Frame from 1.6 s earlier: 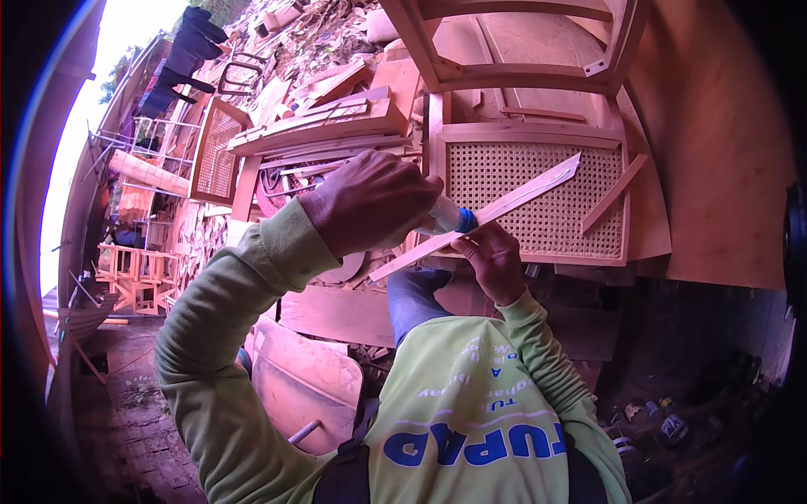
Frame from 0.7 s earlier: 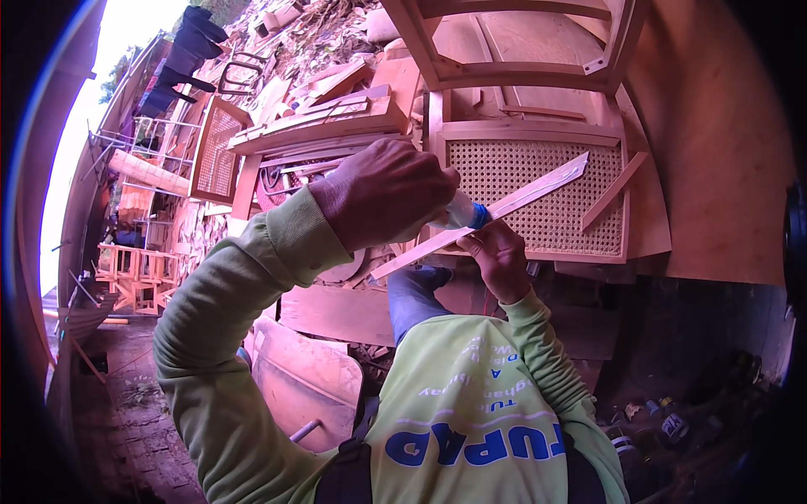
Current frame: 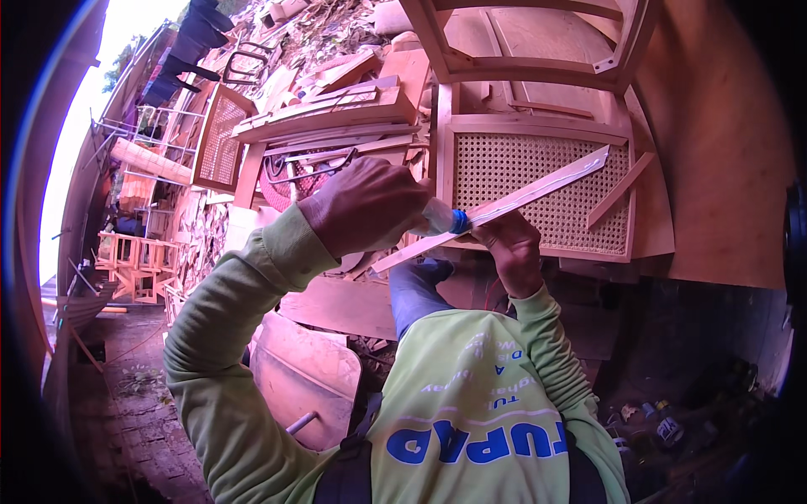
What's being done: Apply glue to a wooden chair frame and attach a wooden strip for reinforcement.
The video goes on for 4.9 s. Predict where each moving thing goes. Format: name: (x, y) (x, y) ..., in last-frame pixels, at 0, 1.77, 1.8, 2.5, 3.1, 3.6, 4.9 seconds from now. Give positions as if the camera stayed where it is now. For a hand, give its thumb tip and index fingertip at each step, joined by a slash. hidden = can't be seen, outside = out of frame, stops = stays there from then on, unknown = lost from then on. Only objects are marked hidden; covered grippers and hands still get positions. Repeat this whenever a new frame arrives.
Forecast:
white glue bottle with blue cap: (426, 214) (390, 239) (391, 239) (381, 241) (373, 241) (381, 225) (390, 248)
long mitred wooden strip: (496, 210) (524, 195) (524, 195) (532, 194) (539, 193) (541, 195) (556, 246)
left hand: (416, 223)/(438, 189) (383, 242)/(382, 227) (382, 243)/(382, 227) (376, 248)/(369, 233) (369, 252)/(360, 235) (379, 234)/(367, 217) (389, 249)/(393, 233)
right hand: (477, 229)/(476, 213) (524, 207)/(522, 187) (524, 206)/(521, 187) (544, 199)/(541, 181) (555, 195)/(555, 177) (553, 199)/(552, 185) (579, 235)/(578, 241)

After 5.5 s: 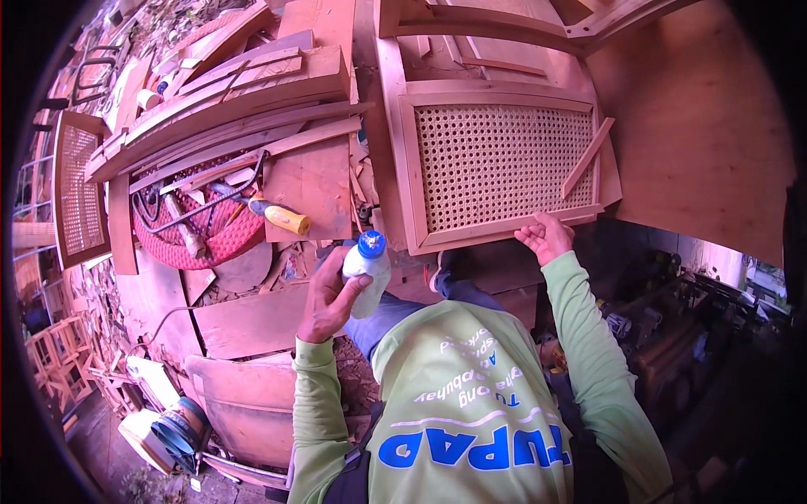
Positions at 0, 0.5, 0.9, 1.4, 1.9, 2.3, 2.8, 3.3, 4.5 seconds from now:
white glue bottle with blue cap: (366, 275) (370, 274) (367, 271) (366, 277) (373, 299) (373, 311) (413, 300) (458, 299) (478, 244)
short mitred wooden strip: (588, 157) (588, 157) (588, 157) (588, 157) (588, 157) (564, 147) (570, 158) (548, 195) (570, 199)
left hand: (370, 279)/(366, 259) (371, 279)/(371, 255) (367, 273)/(367, 249) (365, 283)/(363, 255) (376, 306)/(366, 273) (370, 316)/(350, 274) (414, 297)/(395, 269) (462, 298)/(452, 276) (487, 240)/(477, 224)
right hand: (538, 212)/(537, 218) (527, 214)/(525, 222) (523, 213)/(522, 222) (533, 229)/(547, 222) (547, 208)/(557, 199) (551, 139)/(570, 146) (542, 172)/(542, 172) (526, 206)/(531, 203) (559, 209)/(559, 208)

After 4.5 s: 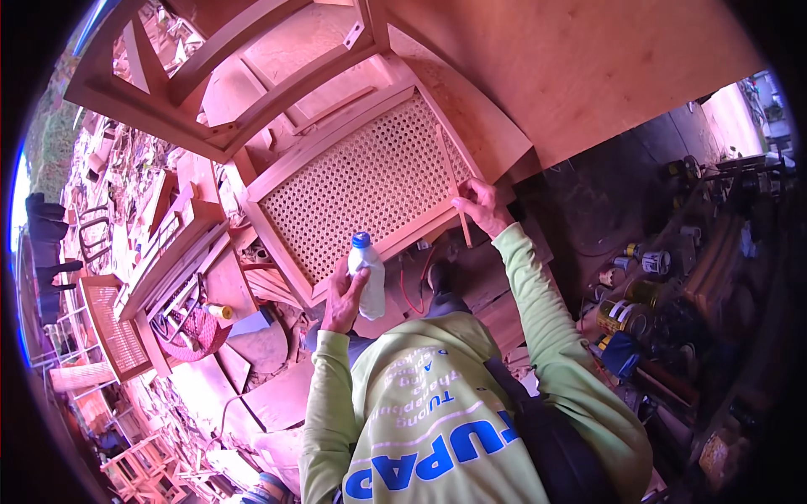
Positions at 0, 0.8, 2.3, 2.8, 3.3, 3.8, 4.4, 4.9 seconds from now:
white glue bottle with blue cap: (367, 276) (366, 280) (362, 282) (365, 282) (369, 311) stops
short mitred wooden strip: (454, 185) (451, 197) (433, 229) (431, 183) (425, 170) stops
left hand: (367, 270)/(364, 259) (367, 272)/(365, 262) (363, 275)/(358, 258) (366, 278)/(362, 266) (369, 308)/(367, 296) (374, 308)/(370, 296) stops
right hand: (452, 201)/(458, 198) (453, 222)/(458, 215) (452, 243)/(453, 223) (466, 186)/(459, 173) (483, 193)/(472, 183) (476, 190)/(470, 182) (471, 180)/(465, 175) (470, 184)/(463, 177)

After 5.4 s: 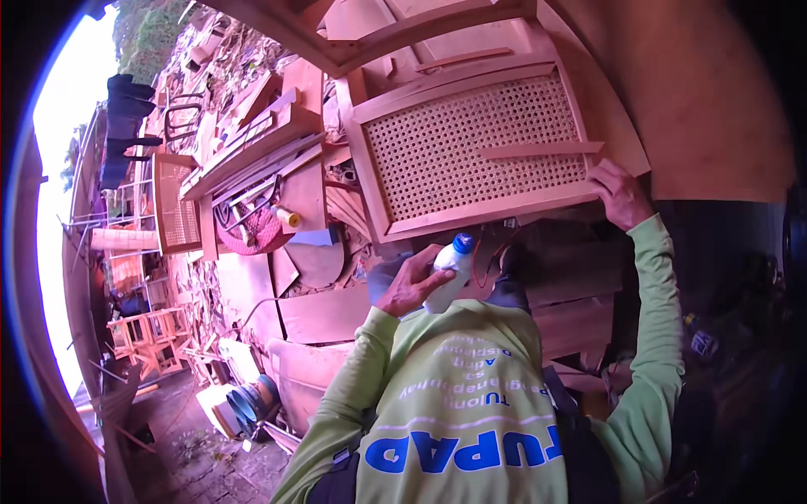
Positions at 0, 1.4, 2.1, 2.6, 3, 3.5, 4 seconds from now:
white glue bottle with blue cap: (449, 273) (432, 270) (435, 272) (384, 186) (414, 157) (437, 182) (437, 182)
left hand: (454, 275)/(451, 262) (440, 271)/(442, 257) (440, 273)/(438, 256) (383, 177)/(387, 163) (423, 151)/(415, 136) (495, 243)/(520, 216) (501, 245)/(526, 218)
right hand: (596, 187)/(593, 179) (593, 185)/(589, 195) (599, 185)/(597, 196) (608, 193)/(605, 204) (608, 195)/(604, 208) (603, 192)/(599, 204) (602, 192)/(599, 203)

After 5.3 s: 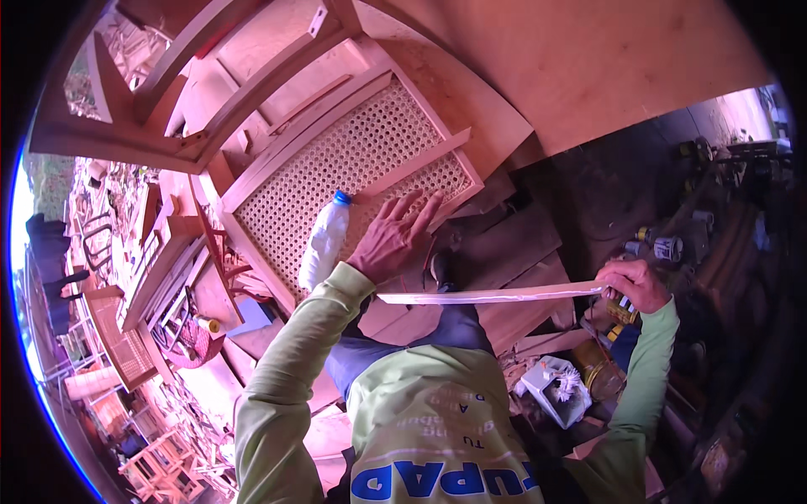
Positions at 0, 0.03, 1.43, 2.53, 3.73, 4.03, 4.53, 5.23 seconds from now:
white glue bottle with blue cap: (325, 242) (325, 242) (325, 242) (325, 242) (276, 201) (268, 202) (298, 234) (298, 234)
long mitred wooden strip: (494, 296) (494, 299) (505, 301) (498, 316) (476, 299) (472, 282) (466, 292) (501, 295)
left hand: (424, 239)/(439, 198) (420, 238)/(439, 198) (436, 248)/(470, 207) (402, 287)/(413, 278) (273, 192)/(229, 191) (269, 185)/(222, 184) (301, 259)/(291, 230) (364, 290)/(359, 256)
right hand: (603, 275)/(596, 283) (605, 283)/(598, 290) (589, 315)/(579, 321) (609, 307)/(600, 313) (603, 276)/(595, 284) (604, 267)/(598, 274) (600, 264)/(593, 272) (618, 292)/(611, 297)

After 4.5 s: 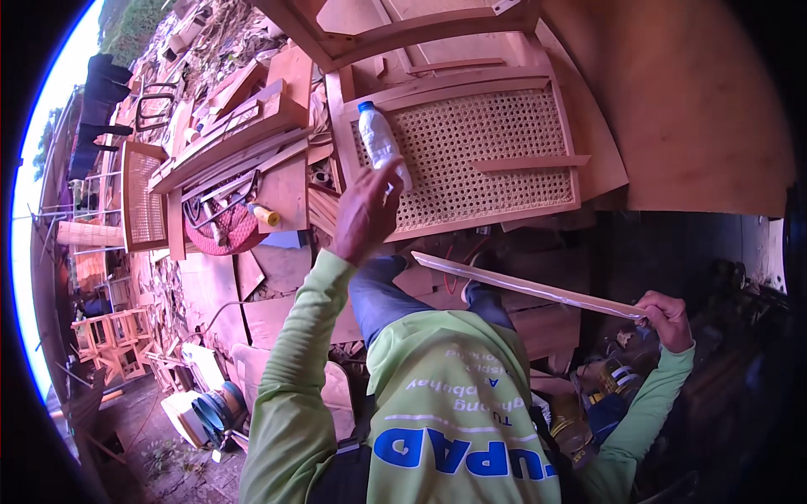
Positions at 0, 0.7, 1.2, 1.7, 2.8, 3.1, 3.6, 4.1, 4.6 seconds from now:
long mitred wooden strip: (530, 287) (550, 305) (551, 316) (556, 322) (530, 288) (515, 283) (516, 242) (491, 234) (482, 213)
left hand: (402, 194)/(406, 163) (436, 250)/(448, 216) (485, 242)/(502, 211) (539, 232)/(555, 203) (468, 281)/(472, 278) (457, 289)/(459, 289) (467, 257)/(470, 247) (451, 250)/(446, 235) (449, 229)/(444, 210)
right hand: (646, 308)/(637, 313) (644, 341)/(637, 343) (638, 353)/(630, 353) (633, 361)/(624, 362) (644, 287)/(637, 292) (636, 268)/(628, 275) (634, 228)/(629, 215) (604, 217)/(600, 205) (595, 195)/(592, 185)

